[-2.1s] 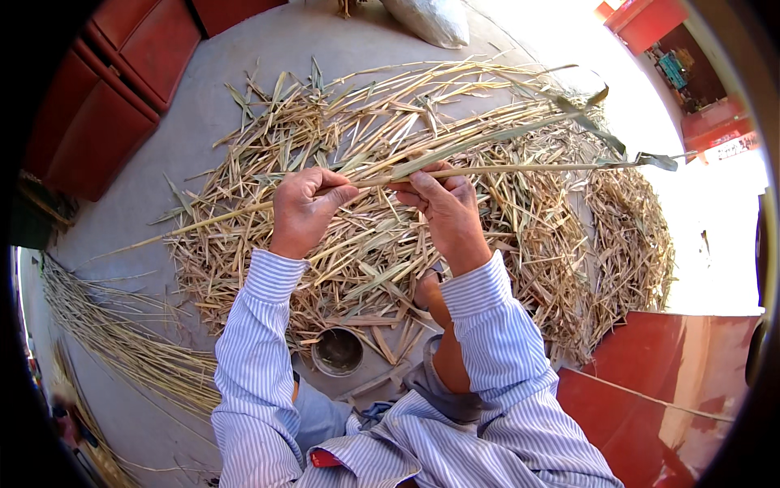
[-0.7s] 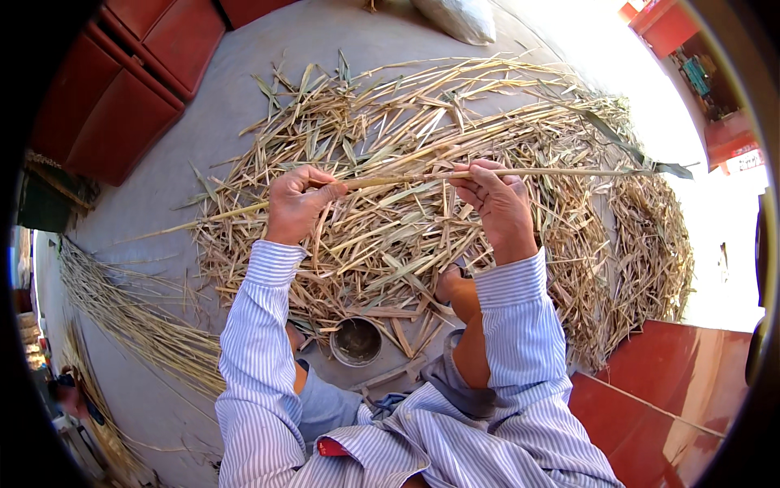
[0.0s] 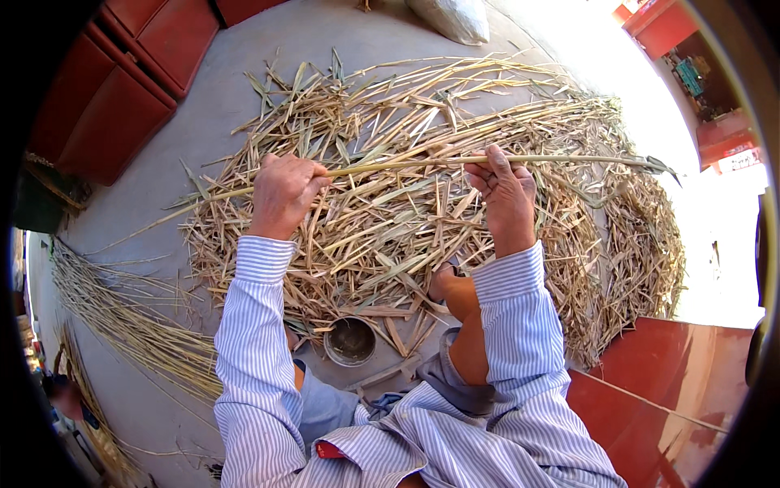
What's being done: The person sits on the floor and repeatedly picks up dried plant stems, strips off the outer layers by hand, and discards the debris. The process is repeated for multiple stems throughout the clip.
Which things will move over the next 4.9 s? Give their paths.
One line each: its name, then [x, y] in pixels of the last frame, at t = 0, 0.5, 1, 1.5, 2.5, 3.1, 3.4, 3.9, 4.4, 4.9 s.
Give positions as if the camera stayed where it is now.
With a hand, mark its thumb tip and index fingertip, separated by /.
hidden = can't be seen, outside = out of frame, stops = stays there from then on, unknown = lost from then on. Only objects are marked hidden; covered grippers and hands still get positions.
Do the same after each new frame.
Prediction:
thin dried reed stem: [390, 166] [374, 171] [371, 175] [379, 166] [365, 170] [376, 169] [364, 165] [369, 178] [342, 190] [350, 184]
left hand: [330, 180]/[320, 173] [349, 185]/[338, 172] [367, 182]/[358, 170] [246, 171]/[239, 174] [316, 186]/[308, 174] [303, 159]/[276, 146] [325, 179]/[314, 175] [367, 186]/[355, 175] [272, 170]/[264, 169] [332, 191]/[326, 188]
right hand: [497, 147]/[489, 150] [415, 158]/[406, 161] [401, 160]/[391, 166] [436, 147]/[430, 150] [445, 155]/[442, 150] [434, 157]/[430, 151] [416, 160]/[410, 157] [402, 169]/[386, 170] [426, 166]/[420, 167] [435, 165]/[428, 163]

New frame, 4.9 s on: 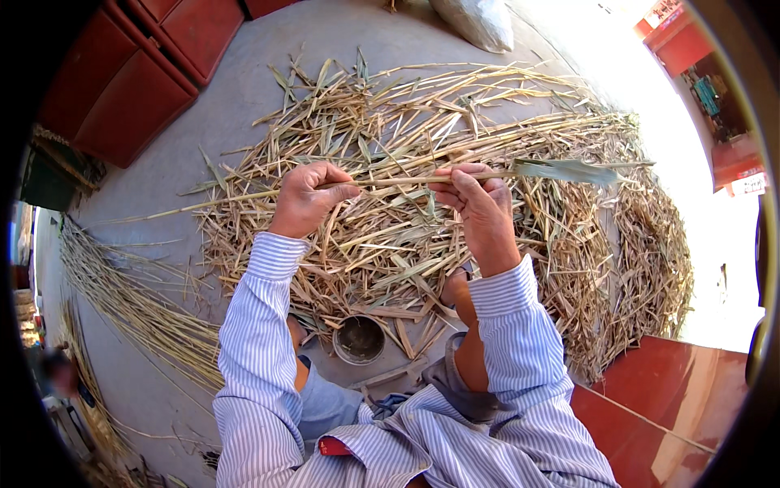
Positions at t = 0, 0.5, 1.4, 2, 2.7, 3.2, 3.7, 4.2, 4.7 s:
thin dried reed stem: [375, 183] [367, 180] [371, 168] [368, 148] [397, 177] [361, 159] [366, 178] [361, 179] [357, 179]
left hand: [356, 189]/[350, 185] [272, 150]/[255, 145] [321, 177]/[310, 173] [316, 156]/[301, 153] [389, 171]/[375, 162] [335, 179]/[316, 146] [334, 163]/[327, 161] [341, 187]/[330, 179] [303, 187]/[291, 185]
right hand: [460, 170]/[453, 168] [479, 164]/[471, 163] [469, 158]/[463, 147] [508, 163]/[496, 161] [440, 176]/[434, 176] [472, 161]/[465, 159] [481, 160]/[473, 157] [486, 158]/[478, 157] [508, 155]/[498, 160]

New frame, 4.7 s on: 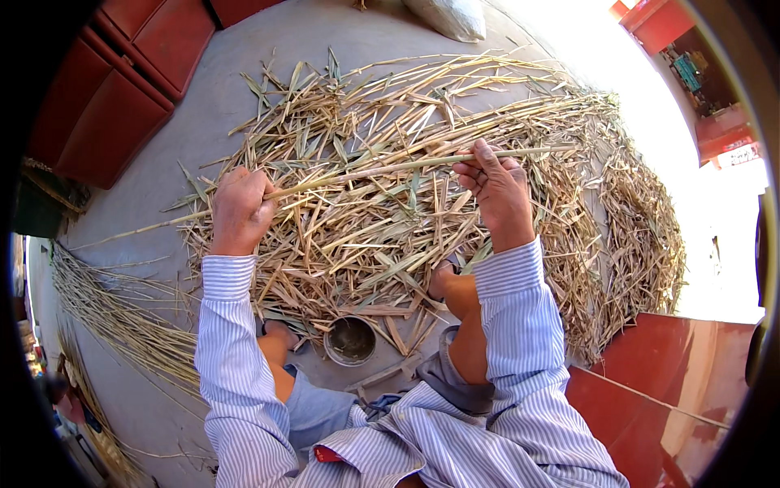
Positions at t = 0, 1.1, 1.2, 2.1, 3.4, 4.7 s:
thin dried reed stem: [329, 181] [328, 190] [323, 183] [285, 192] [284, 192] [261, 204]
left hand: [278, 193]/[266, 192] [266, 160]/[244, 150] [307, 177]/[289, 162] [359, 179]/[354, 168] [268, 162]/[246, 158] [223, 144]/[219, 147]
right hand: [482, 143]/[472, 149] [459, 149]/[451, 150] [458, 146]/[449, 148] [411, 155]/[402, 165] [431, 152]/[427, 149] [411, 154]/[405, 151]

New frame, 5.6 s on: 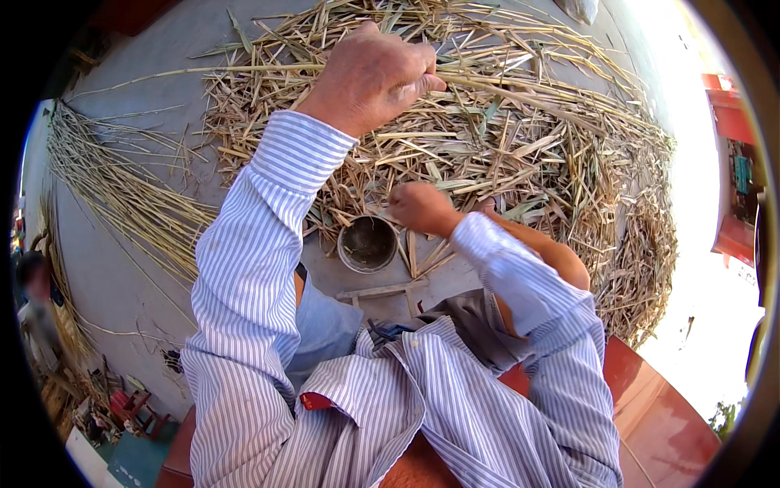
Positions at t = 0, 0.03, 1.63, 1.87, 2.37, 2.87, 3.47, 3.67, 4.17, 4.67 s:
thin dried reed stem: [317, 67] [311, 70] [384, 49] [394, 45] [361, 49] [295, 1] outside [205, 51] [116, 202] hidden
left hand: [439, 87]/[419, 77] [435, 90]/[414, 80] [398, 57]/[389, 50] [395, 52]/[386, 44] [411, 60]/[402, 52] [315, 3]/outside outside [249, 35]/[250, 29] [257, 102]/[254, 100] [231, 91]/[221, 97]
right hand: [393, 210]/[393, 207] [383, 223]/[384, 219] [521, 49]/[503, 56] [573, 63]/[555, 70] [574, 87]/[559, 75] [610, 117]/[599, 112] [575, 126]/[566, 123] [522, 92]/[513, 98] [237, 155]/[224, 168] [191, 220]/[187, 214]

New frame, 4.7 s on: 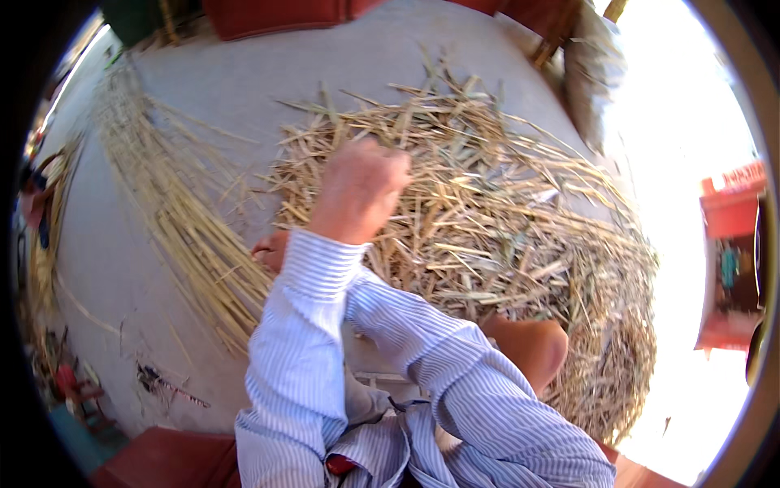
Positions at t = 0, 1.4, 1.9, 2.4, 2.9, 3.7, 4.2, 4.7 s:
thick dried reed stem: hidden [538, 228] [535, 223] [577, 202] [576, 203] [574, 220] [578, 230] [569, 231]
left hand: [411, 178]/[403, 178] [452, 255]/[459, 238] [457, 267]/[459, 249] [461, 239]/[463, 223] [520, 202]/[530, 187] [525, 216]/[518, 204] [535, 217]/[541, 207] [543, 209]/[537, 198]
right hand: [271, 254]/[265, 246] [504, 225]/[508, 231] [505, 209]/[507, 216] [573, 195]/[571, 197] [567, 193]/[563, 198] [562, 209]/[562, 207] [586, 217]/[576, 213] [565, 215]/[553, 212]

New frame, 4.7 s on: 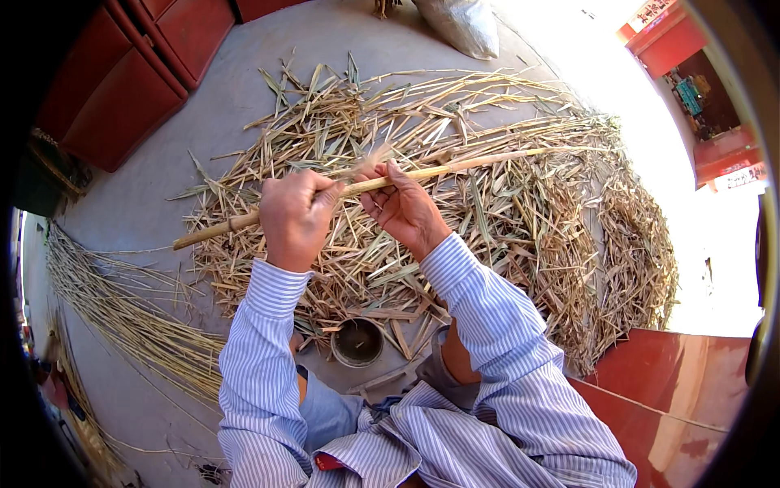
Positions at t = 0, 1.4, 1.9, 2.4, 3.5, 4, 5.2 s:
thick dried reed stem: [402, 177] [396, 163] [389, 172] [396, 173] [376, 180] [380, 167] [440, 153]
left hand: [334, 186]/[320, 182] [286, 187]/[272, 181] [319, 193]/[299, 175] [238, 144]/[199, 132] [83, 200]/[78, 204] [252, 176]/[226, 155] [337, 188]/[311, 185]
right hand: [397, 160]/[380, 168] [410, 146]/[398, 154] [385, 155]/[378, 176] [378, 164]/[368, 180] [407, 164]/[399, 175] [398, 155]/[390, 166] [457, 140]/[445, 145]

